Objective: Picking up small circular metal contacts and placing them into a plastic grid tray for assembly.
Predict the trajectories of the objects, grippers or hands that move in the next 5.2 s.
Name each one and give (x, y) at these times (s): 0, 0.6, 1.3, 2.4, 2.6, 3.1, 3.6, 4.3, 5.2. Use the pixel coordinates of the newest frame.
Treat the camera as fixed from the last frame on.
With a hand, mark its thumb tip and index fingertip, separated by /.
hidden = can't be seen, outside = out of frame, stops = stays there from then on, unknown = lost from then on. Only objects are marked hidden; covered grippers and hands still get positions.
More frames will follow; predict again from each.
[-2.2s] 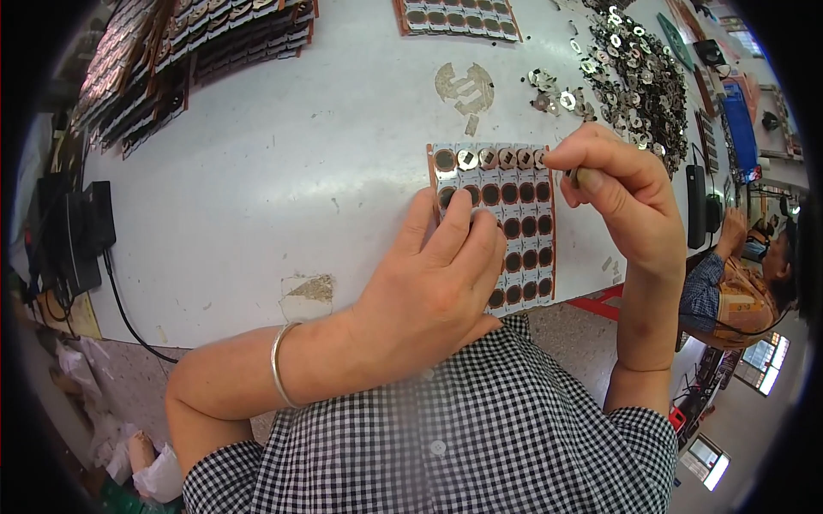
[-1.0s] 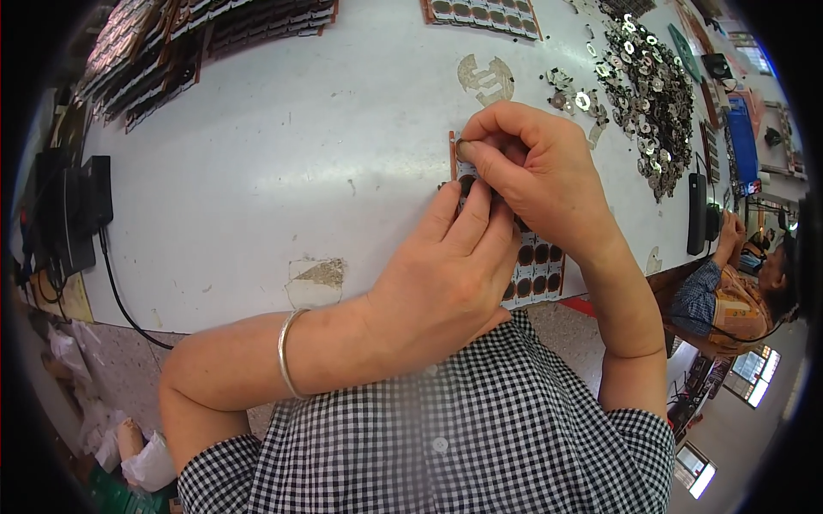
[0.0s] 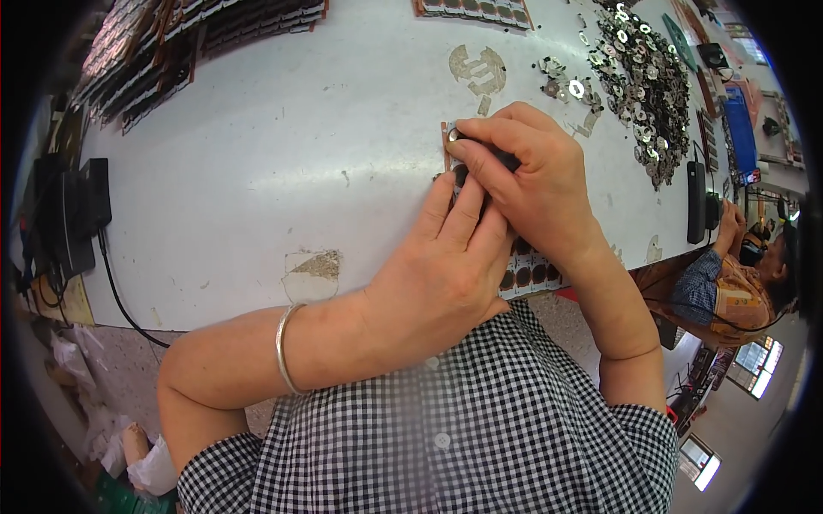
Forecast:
plastic grid tray: (507, 209) (507, 209) (507, 209) (507, 209) (507, 209) (507, 209) (507, 209) (541, 240) (496, 188)
round metal contact: (455, 135) (464, 135) (464, 135) (464, 135) (464, 135) (464, 135) (464, 135) (483, 134) (444, 115)
left hand: (487, 307)/(504, 228) (478, 305)/(492, 222) (474, 304)/(488, 222) (486, 301)/(500, 219) (484, 303)/(501, 223) (487, 301)/(499, 222) (479, 305)/(496, 221) (493, 304)/(506, 244) (478, 275)/(500, 207)
right hand: (466, 144)/(465, 122) (555, 191)/(539, 166) (546, 177)/(536, 151) (514, 159)/(522, 153) (537, 161)/(549, 146) (516, 159)/(525, 142) (554, 154)/(555, 137) (632, 246)/(654, 208) (566, 90)/(563, 76)

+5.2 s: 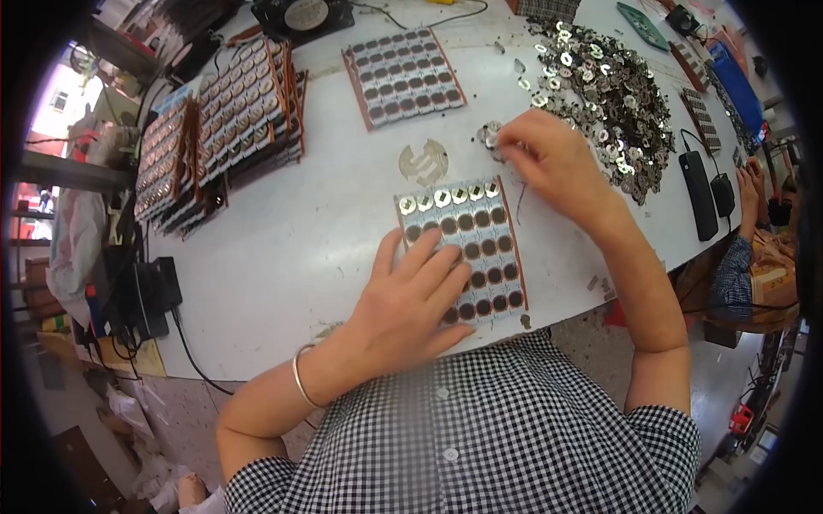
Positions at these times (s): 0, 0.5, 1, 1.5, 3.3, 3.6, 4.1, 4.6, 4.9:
round metal contact: (492, 143) (504, 229) (502, 211) (497, 208) stops
round metal contact: hidden hidden hidden hidden (561, 167) (561, 175) (559, 174) (534, 194) (498, 200)
right hand: (511, 144)/(506, 132) (514, 226)/(503, 194) (505, 209)/(500, 201) (502, 205)/(499, 197) (559, 165)/(555, 165) (567, 166)/(562, 164) (563, 176)/(548, 150) (528, 195)/(521, 191) (489, 208)/(487, 201)

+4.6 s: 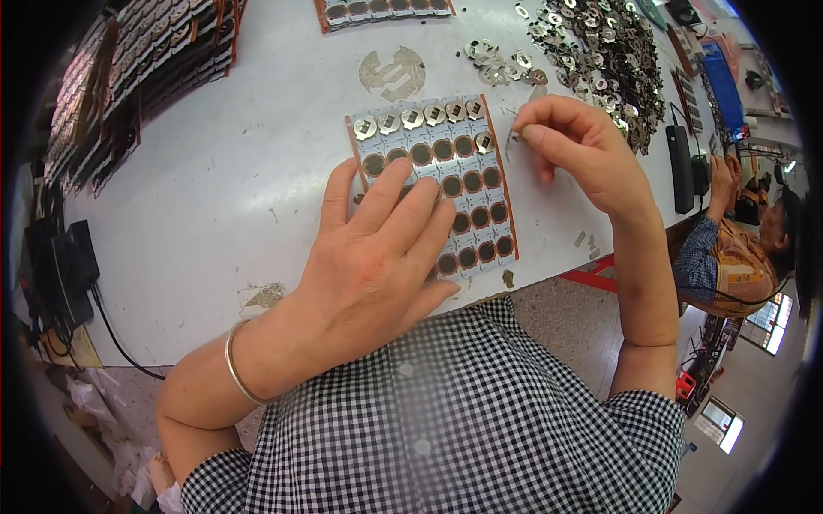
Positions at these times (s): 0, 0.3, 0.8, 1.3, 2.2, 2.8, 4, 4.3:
round metal contact: (519, 132) (475, 134) (463, 143) (461, 143) hidden hidden (466, 144) (466, 144)
right hand: (523, 131)/(512, 125) (472, 140)/(468, 132) (467, 143)/(469, 127) (468, 156)/(469, 130) (459, 148)/(454, 139) (449, 152)/(451, 128) (538, 111)/(523, 84) (536, 106)/(521, 80)

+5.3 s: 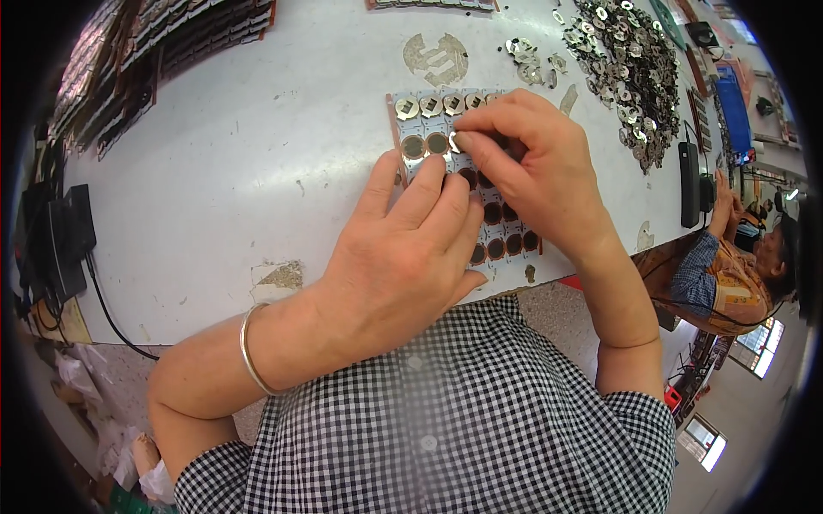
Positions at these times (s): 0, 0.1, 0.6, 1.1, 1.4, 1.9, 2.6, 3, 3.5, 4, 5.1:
round metal contact: hidden hidden hidden (540, 107) (463, 133) (441, 138) (441, 145) (441, 145) (441, 145) (441, 145) hidden
round metal contact: hidden hidden hidden hidden hidden hidden hidden (528, 74) (569, 108) (550, 118) (424, 139)
left hand: (458, 280)/(471, 207) (460, 279)/(471, 206) (457, 281)/(468, 208) (458, 280)/(467, 206) (459, 278)/(471, 210) (454, 279)/(467, 218) (452, 282)/(464, 227) (453, 283)/(465, 226) (449, 285)/(468, 225) (450, 282)/(468, 224) (461, 269)/(460, 231)
right hand: (470, 139)/(468, 126) (468, 145)/(467, 126) (540, 99)/(539, 76) (545, 100)/(534, 97) (467, 132)/(455, 125) (453, 137)/(443, 119) (490, 124)/(487, 83) (549, 80)/(539, 62) (583, 105)/(569, 94) (554, 119)/(547, 96) (436, 120)/(418, 113)

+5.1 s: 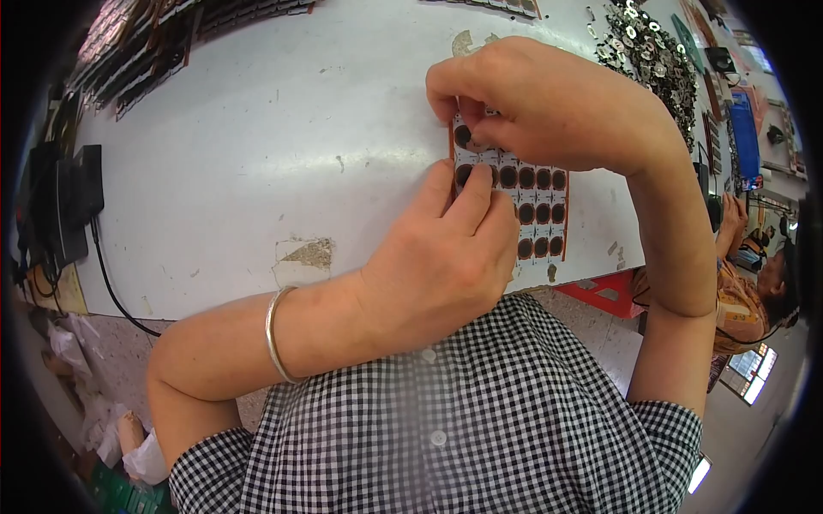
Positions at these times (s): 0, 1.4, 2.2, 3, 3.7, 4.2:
round metal contact: (467, 131) (460, 131) (444, 142) (462, 132) stops
right hand: (480, 114)/(463, 105) (472, 134)/(479, 115) (456, 144)/(465, 133) (471, 129)/(473, 118) (468, 130)/(468, 112) (467, 143)/(465, 108)

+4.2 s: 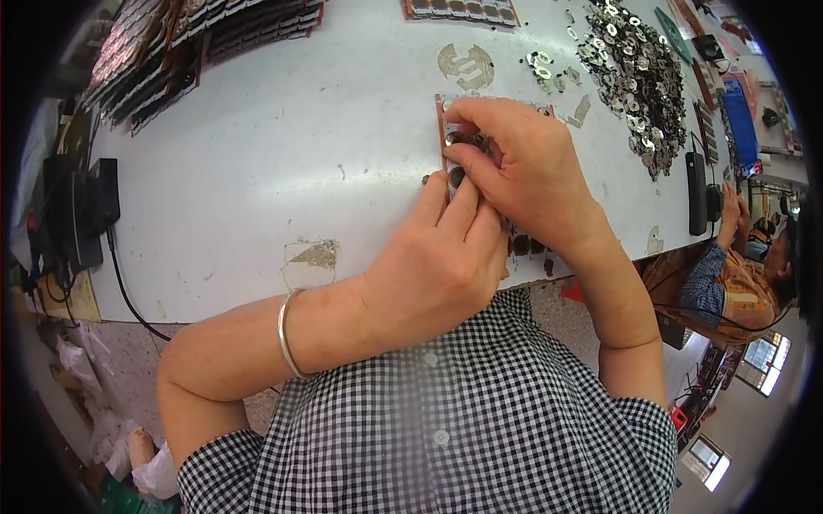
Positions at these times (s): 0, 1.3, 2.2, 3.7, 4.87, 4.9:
plastic grid tray: (502, 179) (502, 179) (502, 179) (502, 179) (489, 160) (489, 158)
left hand: (478, 266)/(491, 220) (474, 272)/(491, 222) (473, 272)/(492, 220) (463, 255)/(484, 201) (464, 229)/(460, 108) (463, 226)/(460, 107)
right hand: (457, 149)/(452, 116) (457, 150)/(448, 111) (458, 149)/(447, 96) (438, 135)/(428, 109) (555, 141)/(538, 137) (557, 144)/(539, 138)

